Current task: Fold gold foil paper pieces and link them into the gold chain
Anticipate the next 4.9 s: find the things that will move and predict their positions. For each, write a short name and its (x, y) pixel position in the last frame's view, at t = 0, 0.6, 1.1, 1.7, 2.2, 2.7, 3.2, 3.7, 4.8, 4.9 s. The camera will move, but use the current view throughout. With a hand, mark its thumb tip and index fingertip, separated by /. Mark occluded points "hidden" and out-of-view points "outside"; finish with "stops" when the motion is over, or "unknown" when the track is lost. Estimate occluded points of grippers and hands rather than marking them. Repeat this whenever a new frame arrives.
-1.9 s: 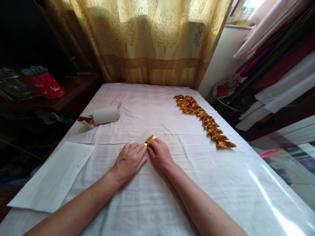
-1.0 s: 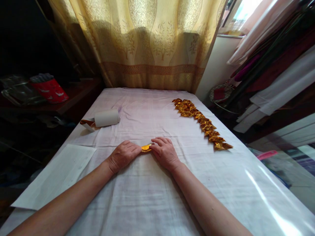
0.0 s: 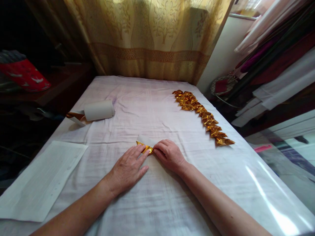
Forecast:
left hand: (147, 165)/(149, 151) (148, 168)/(152, 153) (149, 168)/(151, 152) (149, 168)/(151, 153) (150, 167)/(151, 153) (147, 169)/(150, 156) (145, 167)/(150, 155) (139, 154)/(143, 149) (143, 156)/(142, 152) (142, 155)/(141, 152)
right hand: (154, 150)/(153, 151) (152, 148)/(154, 150) (153, 148)/(155, 150) (154, 149)/(154, 150) (152, 148)/(155, 149) (154, 146)/(155, 149) (156, 145)/(154, 147) (150, 157)/(150, 153) (148, 159)/(149, 153) (148, 158)/(149, 153)

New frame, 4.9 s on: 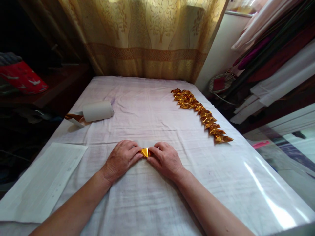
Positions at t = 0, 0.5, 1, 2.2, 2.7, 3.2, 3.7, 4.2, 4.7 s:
left hand: (142, 155)/(141, 152) (139, 153)/(140, 153) (141, 152)/(139, 154) (138, 150)/(140, 148) (138, 150)/(141, 148) (138, 150)/(141, 147) (130, 157)/(137, 151) (139, 155)/(139, 156) (140, 157)/(140, 157)
right hand: (147, 158)/(148, 152) (150, 155)/(149, 153) (153, 151)/(151, 153) (154, 148)/(152, 149) (144, 161)/(144, 145) (155, 163)/(152, 147) (155, 162)/(153, 148) (156, 161)/(155, 148) (154, 157)/(151, 155)

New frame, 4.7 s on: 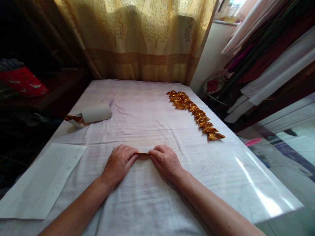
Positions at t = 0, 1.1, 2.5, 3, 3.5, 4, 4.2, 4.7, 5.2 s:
gold foil paper piece with white backing: (143, 151) (143, 153) (144, 154) (147, 155) (149, 156) (149, 157) (147, 152) (147, 150) (147, 149)
left hand: (137, 155)/(138, 155) (138, 154)/(142, 151) (136, 165)/(139, 158) (144, 157)/(147, 153) (144, 157)/(147, 154) (143, 161)/(144, 161) (142, 157)/(144, 158) (136, 154)/(143, 148) (145, 168)/(148, 159)
right hand: (151, 155)/(148, 153) (145, 165)/(144, 148) (150, 172)/(149, 154) (150, 171)/(149, 155) (155, 170)/(151, 156) (160, 159)/(151, 149) (155, 158)/(149, 155) (151, 161)/(149, 161) (152, 157)/(151, 161)

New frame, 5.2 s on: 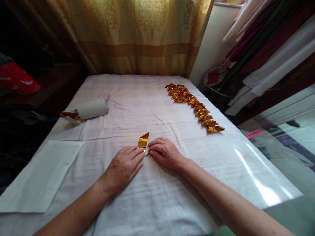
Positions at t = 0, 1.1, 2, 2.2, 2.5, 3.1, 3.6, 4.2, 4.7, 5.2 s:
gold foil paper piece with white backing: (144, 144) (144, 144) (145, 143) (144, 143) (144, 141) (145, 135) (146, 135) (145, 136) stops
left hand: (142, 162)/(146, 154) (141, 162)/(148, 156) (140, 163)/(147, 156) (142, 163)/(148, 156) (138, 158)/(140, 152) (143, 144)/(142, 141) (140, 141)/(144, 138) (139, 140)/(140, 141) (142, 145)/(140, 142) (140, 146)/(140, 138)
right hand: (149, 152)/(148, 155) (147, 147)/(149, 150) (150, 147)/(149, 148) (148, 148)/(148, 148) (156, 143)/(151, 140) (154, 144)/(148, 140) (158, 140)/(152, 132) (158, 139)/(148, 134) (158, 142)/(147, 134) (155, 141)/(145, 135)

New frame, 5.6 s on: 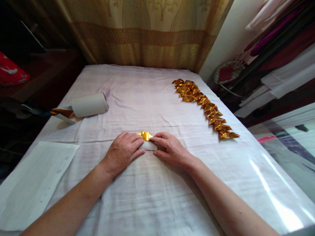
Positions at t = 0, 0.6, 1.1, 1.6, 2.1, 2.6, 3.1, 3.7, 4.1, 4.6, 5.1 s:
left hand: (145, 150)/(144, 142) (143, 149)/(146, 142) (144, 152)/(149, 147) (145, 154)/(152, 148) (145, 154)/(152, 148) (146, 153)/(151, 147) (145, 152)/(152, 147) (144, 155)/(151, 150) (140, 155)/(147, 153) (132, 146)/(135, 146) (137, 148)/(139, 145)
right hand: (155, 151)/(148, 140) (153, 148)/(151, 147) (153, 144)/(151, 145) (154, 143)/(152, 145) (153, 143)/(151, 143) (152, 143)/(150, 143) (153, 142)/(150, 143) (152, 143)/(150, 143) (152, 143)/(150, 143) (152, 143)/(151, 145) (148, 154)/(146, 146)

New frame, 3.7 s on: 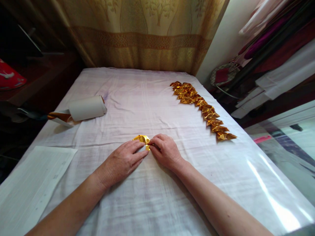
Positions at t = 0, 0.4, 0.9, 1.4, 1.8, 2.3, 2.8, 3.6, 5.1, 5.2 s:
left hand: (143, 158)/(150, 153) (139, 158)/(145, 156) (131, 149)/(134, 149) (136, 151)/(137, 148) (137, 153)/(137, 149) (136, 148)/(137, 147) (135, 146)/(134, 147) (133, 143)/(133, 142) (136, 152)/(140, 138) (139, 153)/(142, 139)
right hand: (151, 145)/(148, 145) (151, 145)/(148, 145) (150, 146)/(149, 147) (147, 157)/(144, 149) (145, 154)/(145, 150) (146, 153)/(145, 150) (150, 145)/(149, 148) (151, 142)/(149, 142) (146, 154)/(146, 138) unknown

